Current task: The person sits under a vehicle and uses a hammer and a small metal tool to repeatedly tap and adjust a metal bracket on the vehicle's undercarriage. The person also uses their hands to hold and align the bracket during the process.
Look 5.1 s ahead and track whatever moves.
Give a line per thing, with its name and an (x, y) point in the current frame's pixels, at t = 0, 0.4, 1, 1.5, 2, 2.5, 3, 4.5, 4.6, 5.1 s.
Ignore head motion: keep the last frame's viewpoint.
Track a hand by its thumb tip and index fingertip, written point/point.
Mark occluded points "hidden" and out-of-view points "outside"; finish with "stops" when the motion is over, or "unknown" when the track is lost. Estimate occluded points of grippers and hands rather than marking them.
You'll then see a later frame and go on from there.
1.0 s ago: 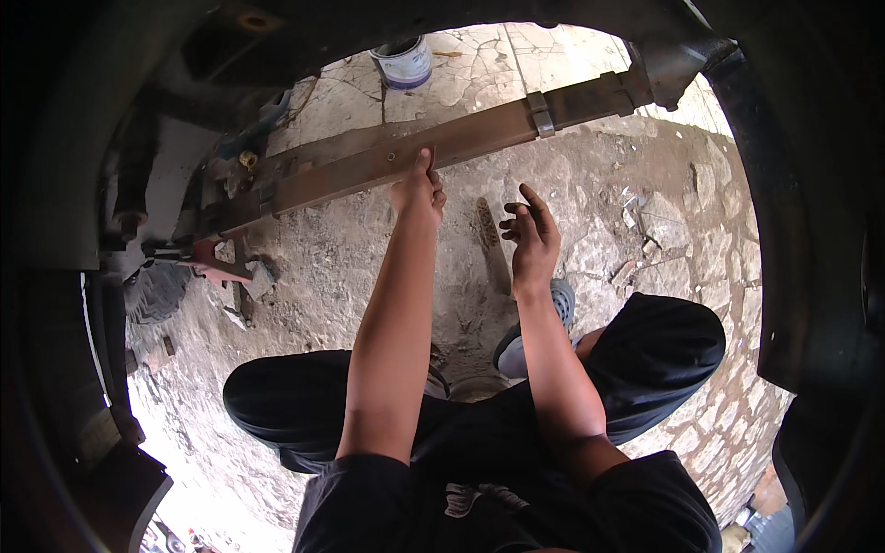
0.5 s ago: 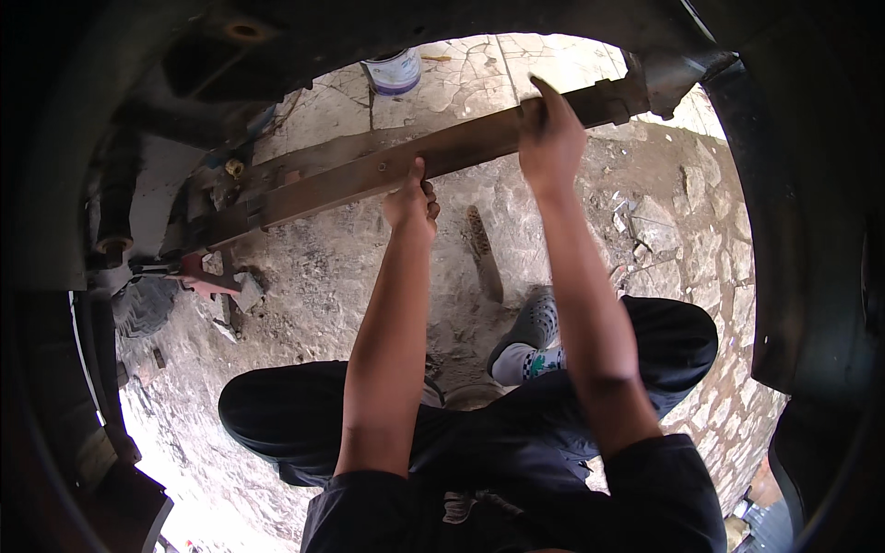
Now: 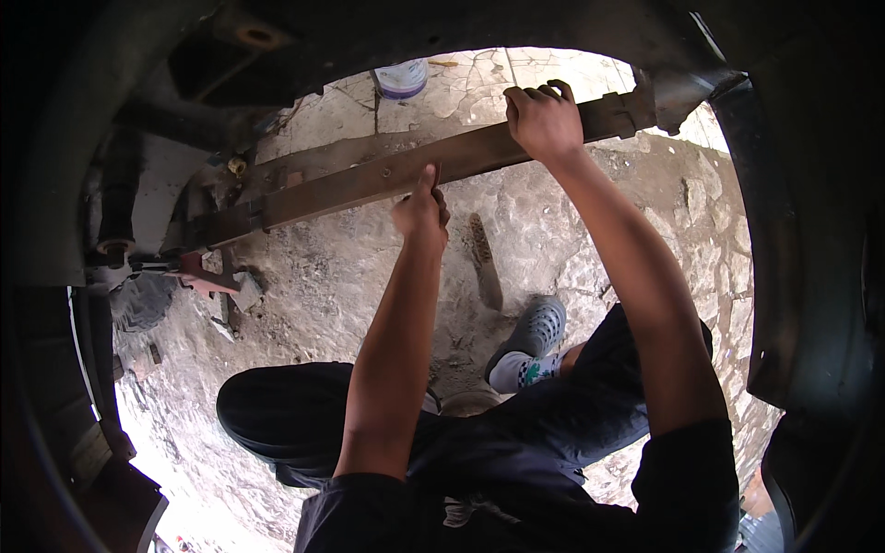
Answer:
small reddish-brown piece of sandpaper: hidden (432, 241) (390, 195) (400, 181) (398, 182) (383, 176) (408, 171) (412, 262) (426, 267) (509, 228)
left hand: (430, 163)/(433, 179) (432, 232)/(432, 247) (414, 187)/(403, 184) (425, 183)/(417, 172) (421, 188)/(421, 178) (408, 181)/(412, 173) (425, 181)/(433, 173) (402, 250)/(405, 242) (413, 257)/(414, 249) (441, 184)/(430, 179)
right hand: (514, 102)/(516, 101) (513, 101)/(518, 102) (513, 99)/(522, 104) (513, 100)/(521, 104) (511, 102)/(521, 103) (511, 102)/(522, 104) (512, 102)/(523, 106) (518, 114)/(510, 99) (509, 162)/(505, 141) (517, 218)/(498, 203)

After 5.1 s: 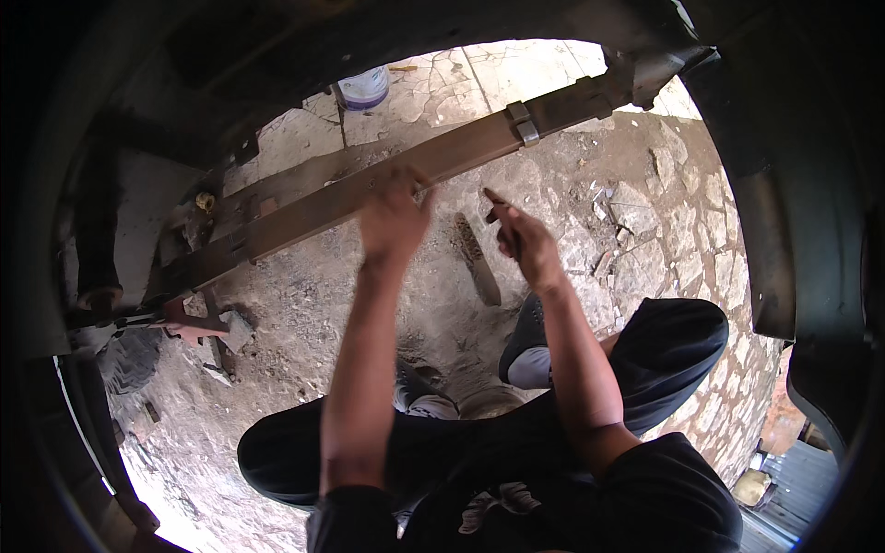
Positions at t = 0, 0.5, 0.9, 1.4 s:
small reddish-brown piece of sandpaper: (503, 221) (488, 157) (483, 157) (470, 157)
left hand: (428, 187)/(416, 184) (383, 140)/(376, 146) (388, 149)/(381, 156) (388, 151)/(380, 163)
right hand: (511, 210)/(487, 199) (490, 160)/(489, 140) (479, 175)/(467, 150) (479, 174)/(461, 153)

